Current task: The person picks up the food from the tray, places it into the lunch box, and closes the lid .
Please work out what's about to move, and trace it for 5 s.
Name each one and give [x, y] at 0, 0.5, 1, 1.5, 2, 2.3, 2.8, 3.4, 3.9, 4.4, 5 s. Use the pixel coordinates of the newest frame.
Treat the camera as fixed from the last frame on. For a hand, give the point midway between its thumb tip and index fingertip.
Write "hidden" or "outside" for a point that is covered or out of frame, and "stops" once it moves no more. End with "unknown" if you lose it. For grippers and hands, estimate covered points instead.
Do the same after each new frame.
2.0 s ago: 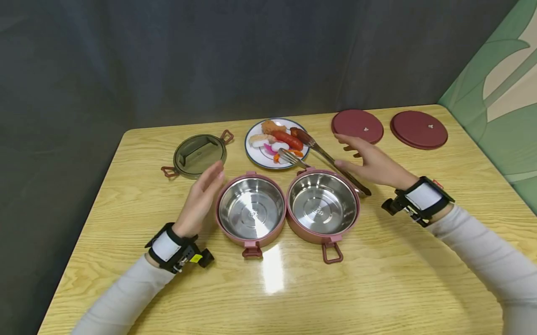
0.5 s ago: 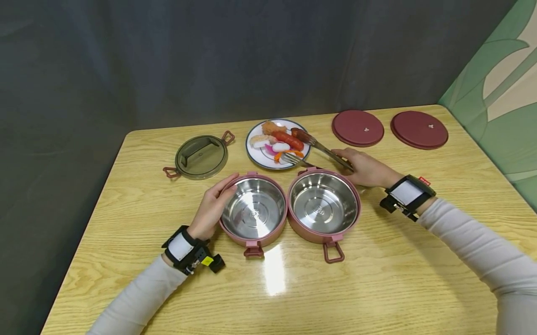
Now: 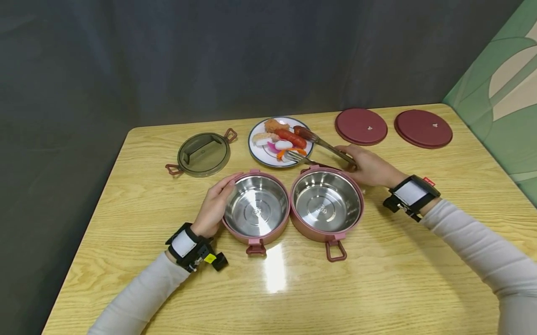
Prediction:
metal serving tongs: [328, 153] [329, 146] [334, 137] stops
right hand: [344, 162] [347, 152] [348, 142] [346, 138] stops

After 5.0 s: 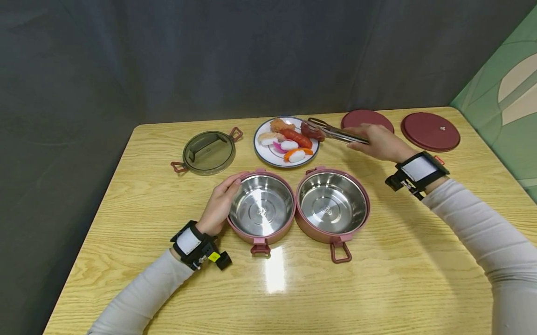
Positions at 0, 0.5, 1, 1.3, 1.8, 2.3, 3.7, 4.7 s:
metal serving tongs: [340, 134] [337, 134] [335, 135] [336, 134] [332, 131] [319, 138] [293, 170] [287, 181]
reddish-brown chicken drumstick: [311, 132] [311, 132] [308, 132] [308, 131] [305, 129] [289, 135] [264, 176] [265, 190]
right hand: [352, 139] [349, 139] [347, 139] [347, 138] [345, 137] [332, 143] [312, 176] [304, 184]

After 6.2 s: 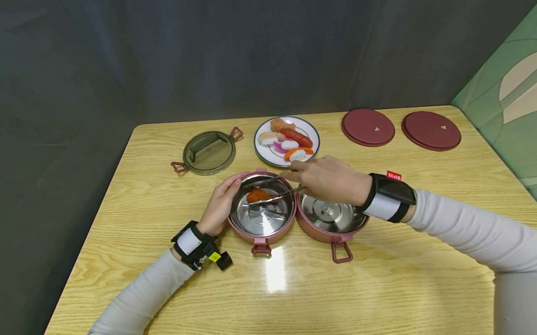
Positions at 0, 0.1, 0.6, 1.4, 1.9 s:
metal serving tongs: [280, 189] [281, 189] [285, 184] [290, 173] [296, 150]
right hand: [299, 185] [299, 186] [306, 184] [312, 170] [313, 151]

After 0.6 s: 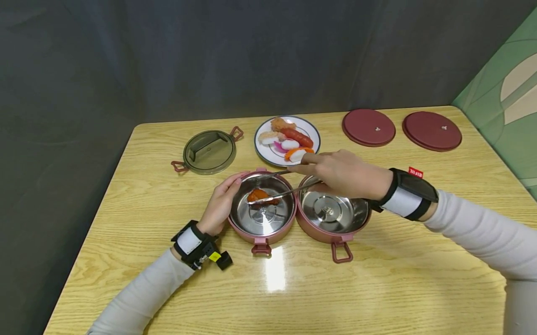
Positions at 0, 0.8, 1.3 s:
metal serving tongs: [285, 184] [291, 173] [297, 149]
right hand: [306, 184] [313, 170] [313, 151]

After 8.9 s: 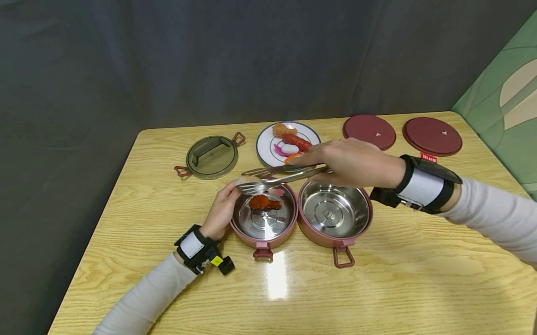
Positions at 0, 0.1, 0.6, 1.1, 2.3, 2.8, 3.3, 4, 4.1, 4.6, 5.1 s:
metal serving tongs: [287, 175] [287, 178] [282, 195] [279, 201] [274, 203] [274, 202] [274, 201] [280, 198] [284, 193] [302, 162] [312, 142]
shrimp nigiri sushi: [254, 185] [253, 188] [254, 205] [253, 211] stops
right hand: [308, 175] [308, 179] [305, 195] [300, 201] [294, 200] [292, 197] [293, 196] [302, 195] [307, 191] [321, 165] [330, 146]

